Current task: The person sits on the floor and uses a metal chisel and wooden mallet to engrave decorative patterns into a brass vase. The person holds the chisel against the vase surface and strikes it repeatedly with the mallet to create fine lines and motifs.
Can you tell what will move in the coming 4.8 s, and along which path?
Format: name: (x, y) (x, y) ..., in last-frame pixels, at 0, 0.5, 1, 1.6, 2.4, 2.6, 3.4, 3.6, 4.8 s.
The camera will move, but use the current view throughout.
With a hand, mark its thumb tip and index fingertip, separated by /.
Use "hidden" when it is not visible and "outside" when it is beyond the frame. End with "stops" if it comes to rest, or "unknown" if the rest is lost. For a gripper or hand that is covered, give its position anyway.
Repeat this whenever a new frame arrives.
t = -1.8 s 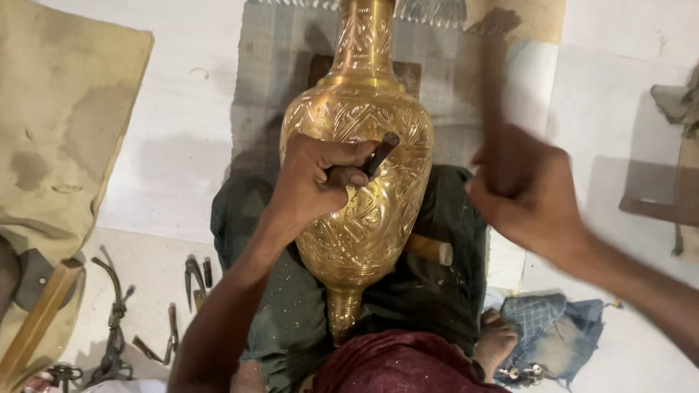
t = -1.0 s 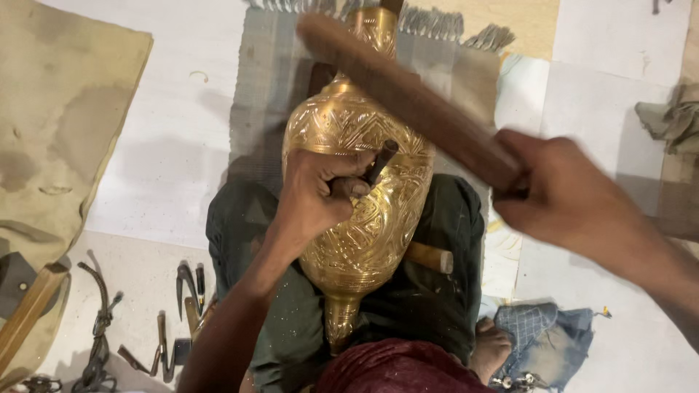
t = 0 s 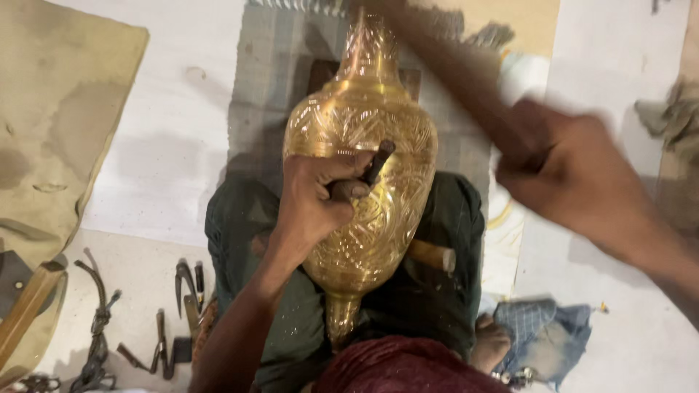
dark metal chisel: (377, 163) (378, 167) (378, 166) (370, 170) (380, 171) (383, 171) (374, 175) stops
long wooden mallet stick: (459, 74) (466, 88) (418, 89) (493, 88) (396, 122) (395, 121) (408, 98) (384, 130) (455, 76)
left hand: (355, 185)/(369, 157) (356, 179)/(370, 160) (360, 182)/(368, 166) (348, 181)/(363, 168) (357, 201)/(366, 167) (356, 201)/(367, 165) (356, 202)/(365, 168) (352, 204)/(366, 174) (355, 208)/(365, 175)
right hand: (490, 177)/(495, 169) (467, 203)/(470, 173) (488, 205)/(476, 181) (477, 199)/(481, 178) (492, 216)/(475, 188) (483, 223)/(484, 202) (472, 197)/(472, 177) (473, 207)/(472, 193) (467, 154)/(490, 161)

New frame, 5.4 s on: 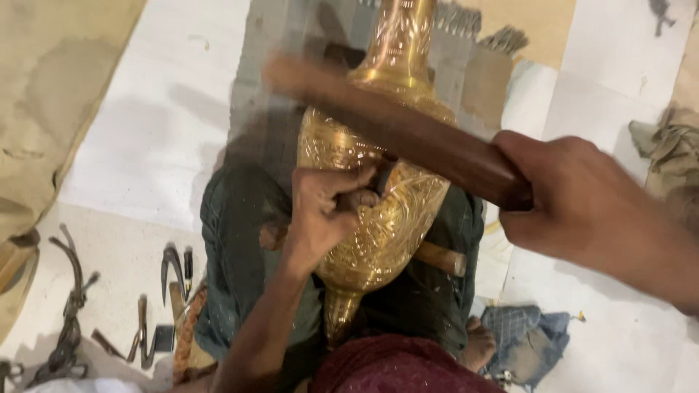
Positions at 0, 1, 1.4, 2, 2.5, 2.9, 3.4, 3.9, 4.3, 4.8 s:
dark metal chisel: (382, 177) (388, 181) (388, 183) (385, 184) (387, 181) (384, 184) (378, 186) (379, 187) (382, 191) (376, 195)
long wooden mallet stick: (401, 131) (412, 102) (417, 141) (489, 79) (427, 81) (403, 142) (389, 132) (379, 133) (408, 140) (372, 155)
left hand: (361, 193)/(376, 170) (365, 205)/(378, 175) (366, 209)/(378, 174) (365, 208)/(375, 168) (365, 210)/(375, 169) (364, 209)/(372, 173) (359, 204)/(371, 183) (361, 202)/(368, 177) (363, 206)/(368, 180) (362, 216)/(367, 186)
right hand: (503, 204)/(501, 187) (513, 202)/(514, 199) (537, 225)/(527, 195) (513, 184)/(545, 199) (509, 178)/(518, 168) (516, 198)/(513, 188) (503, 193)/(504, 173) (516, 184)/(520, 172) (513, 176)/(500, 151) (495, 189)/(488, 159)

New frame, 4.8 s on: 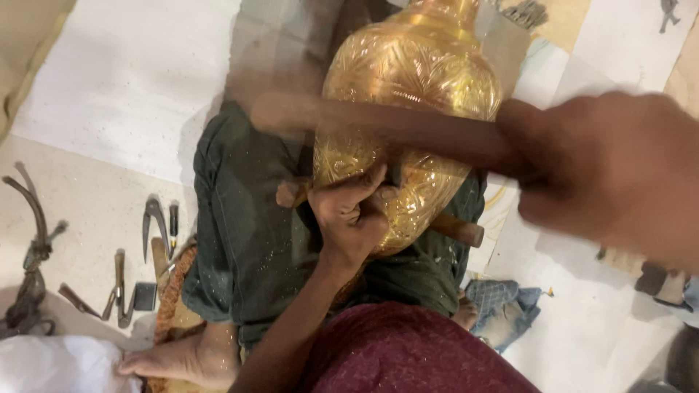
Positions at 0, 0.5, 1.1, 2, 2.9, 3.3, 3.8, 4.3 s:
dark metal chisel: (393, 171) (370, 186) (346, 202) (372, 203) (347, 219) hidden hidden hidden
long wooden mallet stick: (399, 129) (387, 150) (331, 157) (359, 127) (291, 179) (337, 200) (336, 209) (305, 231)
left hand: (375, 192)/(386, 161) (355, 196)/(365, 175) (338, 207)/(339, 191) (366, 229)/(364, 188) (332, 224)/(328, 198) (337, 225)/(338, 200) (331, 231)/(333, 208) (319, 238)/(318, 254)
right hand: (525, 177)/(522, 146) (487, 210)/(486, 167) (454, 219)/(458, 195) (495, 230)/(500, 176) (452, 227)/(429, 187) (467, 223)/(453, 182) (458, 245)/(455, 214) (434, 265)/(410, 203)

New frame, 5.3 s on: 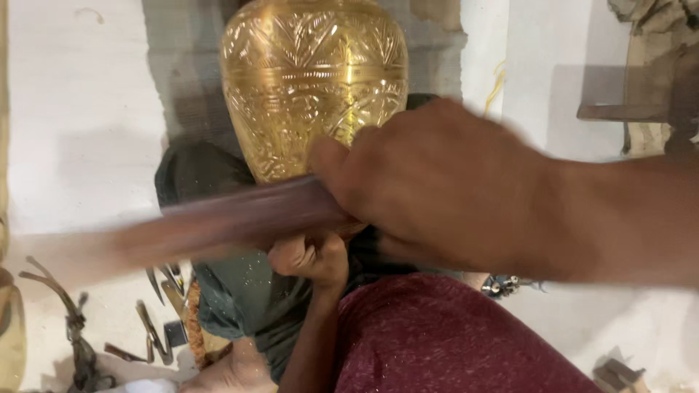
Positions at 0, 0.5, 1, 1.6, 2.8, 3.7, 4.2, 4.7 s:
long wooden mallet stick: (240, 221) (191, 251) (163, 256) (257, 183) (316, 213) (249, 232) (267, 230) (302, 224)
left hand: (311, 217)/(312, 233) (299, 228)/(300, 231) (300, 226)/(300, 223) (306, 215)/(290, 211) (338, 210)/(323, 215) (328, 208)/(321, 210) (336, 207)/(321, 205) (332, 211)/(319, 211)
right hand: (367, 212)/(334, 171) (359, 223)/(324, 182) (346, 223)/(340, 202) (463, 217)/(437, 193) (480, 233)/(463, 177) (417, 200)/(396, 159) (421, 202)/(398, 152) (449, 225)/(448, 180)

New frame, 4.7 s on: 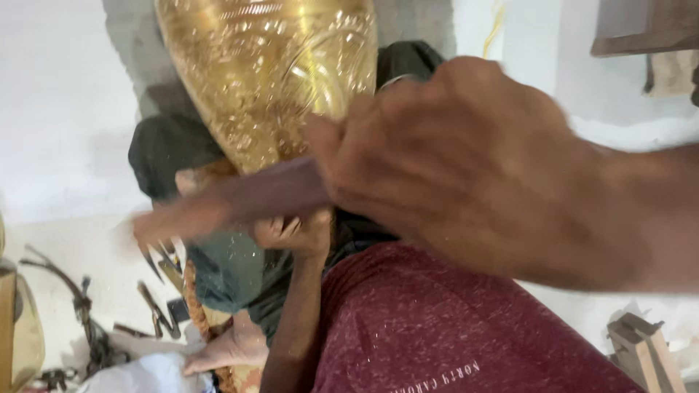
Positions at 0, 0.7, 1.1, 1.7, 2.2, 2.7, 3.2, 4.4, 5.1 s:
dark metal chisel: hidden hidden (170, 224) (169, 218) (178, 215) (180, 222) (369, 115) (340, 145) (338, 165)
long wooden mallet stick: (251, 196) (262, 230) (501, 43) (448, 136) (402, 76) (429, 103) (496, 126) (422, 117) (393, 118)
left hand: (307, 182)/(294, 183) (310, 176)/(291, 179) (191, 206)/(160, 204) (191, 213)/(155, 202) (186, 202)/(156, 193) (198, 216)/(166, 206) (343, 153)/(365, 92) (317, 139)/(347, 130) (311, 165)/(341, 160)
right hand: (408, 181)/(406, 132) (389, 182)/(394, 149) (440, 150)/(452, 154) (416, 195)/(423, 193) (478, 73)/(472, 52) (485, 59)/(492, 43) (427, 207)/(439, 199) (379, 182)/(388, 175) (378, 201)/(386, 195)

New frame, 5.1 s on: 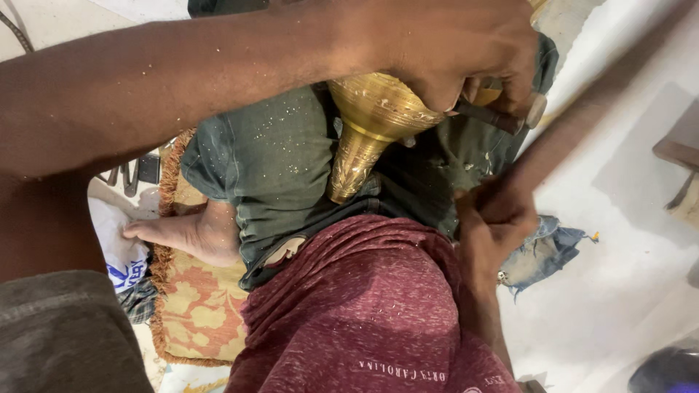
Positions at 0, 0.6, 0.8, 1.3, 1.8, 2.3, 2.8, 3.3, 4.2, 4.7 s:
dark metal chisel: (487, 116) (473, 129) (467, 132) (467, 147) (496, 164) (619, 158) (601, 166) (583, 176) (648, 144) (668, 144)
long wooden mallet stick: (579, 115) (554, 116) (549, 122) (568, 200) (586, 216) outside outside (696, 191) outside outside
left hand: (451, 88)/(499, 111) (447, 103)/(494, 131) (444, 106)/(490, 136) (443, 120)/(489, 143) (473, 136)/(487, 152) (578, 107)/(600, 119) (570, 113)/(597, 154) (544, 121)/(563, 136) (593, 95)/outside (596, 106)/outside
right hand: (460, 193)/(476, 193) (451, 200)/(468, 199) (445, 203)/(462, 202) (452, 206)/(465, 211) (479, 218)/(499, 223) (531, 222)/(555, 227) (532, 217)/(556, 223) (532, 216)/(543, 199) (558, 254)/(608, 259) (585, 255)/(635, 255)

